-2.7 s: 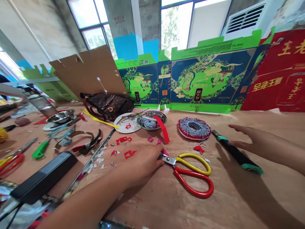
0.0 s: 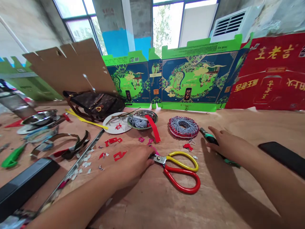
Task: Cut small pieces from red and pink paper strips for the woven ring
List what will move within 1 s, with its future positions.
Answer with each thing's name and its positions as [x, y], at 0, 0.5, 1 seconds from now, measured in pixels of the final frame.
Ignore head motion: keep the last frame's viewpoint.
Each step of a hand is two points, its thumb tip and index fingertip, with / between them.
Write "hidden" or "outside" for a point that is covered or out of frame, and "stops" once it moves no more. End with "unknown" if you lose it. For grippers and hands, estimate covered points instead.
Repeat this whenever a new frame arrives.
black and green utility knife: [219, 147] [212, 144] [214, 146]
left hand: [153, 161]/[154, 160] [154, 160]/[155, 159] [148, 135]/[154, 124]
right hand: [209, 141]/[209, 128] [204, 137]/[206, 130] [181, 159]/[173, 150]

